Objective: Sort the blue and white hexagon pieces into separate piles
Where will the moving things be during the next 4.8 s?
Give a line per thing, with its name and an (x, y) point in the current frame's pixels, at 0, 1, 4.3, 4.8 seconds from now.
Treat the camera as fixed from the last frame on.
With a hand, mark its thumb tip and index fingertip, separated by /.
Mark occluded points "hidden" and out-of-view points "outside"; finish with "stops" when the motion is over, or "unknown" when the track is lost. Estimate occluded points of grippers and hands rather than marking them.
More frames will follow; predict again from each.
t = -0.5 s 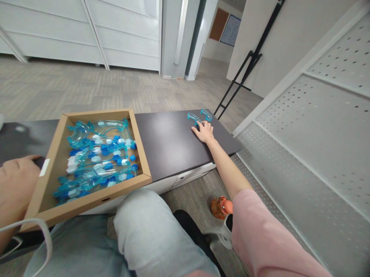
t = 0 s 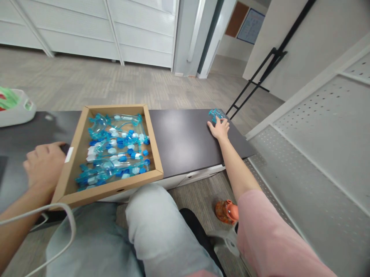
long straight clear blue track: (107, 173) (112, 169) hidden (239, 146)
left hand: (77, 149)/(89, 145) (69, 150)/(68, 143) (61, 150)/(66, 144) (66, 150)/(67, 143)
right hand: (208, 122)/(216, 118) (131, 170)/(135, 166) unknown

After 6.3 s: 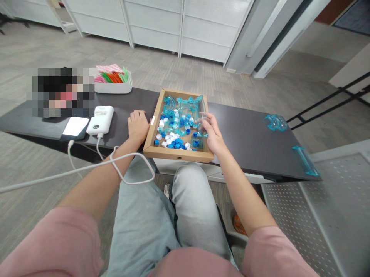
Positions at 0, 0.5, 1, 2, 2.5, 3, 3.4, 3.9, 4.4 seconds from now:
long straight clear blue track: (200, 122) (201, 124) (198, 130) stops
short straight clear blue track: hidden hidden (187, 122) (236, 109) (238, 115) (234, 115) stops
right hand: (202, 119)/(198, 113) (203, 121)/(194, 115) (190, 130)/(186, 117) (231, 118)/(231, 111) (233, 120)/(237, 114) (231, 122)/(232, 119) (230, 121)/(232, 118) (231, 121)/(235, 116) (186, 129)/(177, 122)

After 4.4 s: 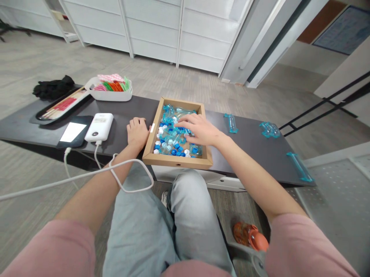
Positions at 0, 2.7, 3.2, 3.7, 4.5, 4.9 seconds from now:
long straight clear blue track: (195, 145) (287, 162) (292, 164) stops
clear blue ring piece: hidden hidden hidden (192, 146) (220, 148) (233, 149)
right hand: (185, 136)/(176, 129) (287, 170)/(288, 165) (292, 165)/(308, 154) (187, 155)/(185, 145) unknown

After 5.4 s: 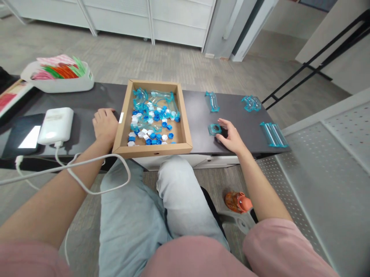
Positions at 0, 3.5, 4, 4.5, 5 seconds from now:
right hand: (217, 136)/(217, 120) (241, 108)/(240, 107) (241, 109)/(241, 107) (247, 106)/(249, 105) (179, 107)/(178, 100)

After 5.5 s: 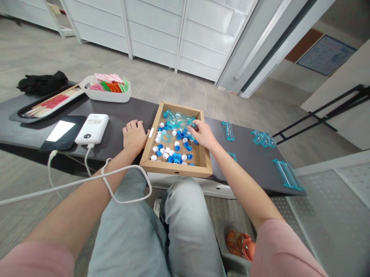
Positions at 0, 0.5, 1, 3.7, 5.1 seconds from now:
curved clear blue track piece: (185, 123) (215, 125) (220, 135) (250, 135) (250, 136)
right hand: (186, 127)/(190, 130) (220, 126)/(219, 130) (228, 140)/(223, 140) (244, 142)/(245, 135) (193, 139)/(191, 135)

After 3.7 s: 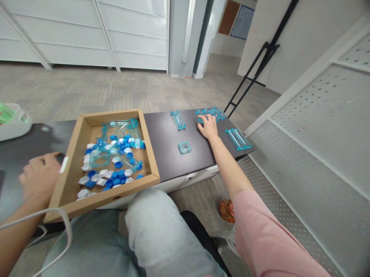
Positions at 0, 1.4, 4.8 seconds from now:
long straight clear blue track: (125, 156) (120, 151) (230, 141)
right hand: (199, 124)/(198, 117) (130, 148)/(128, 143) (230, 148)/(234, 138)

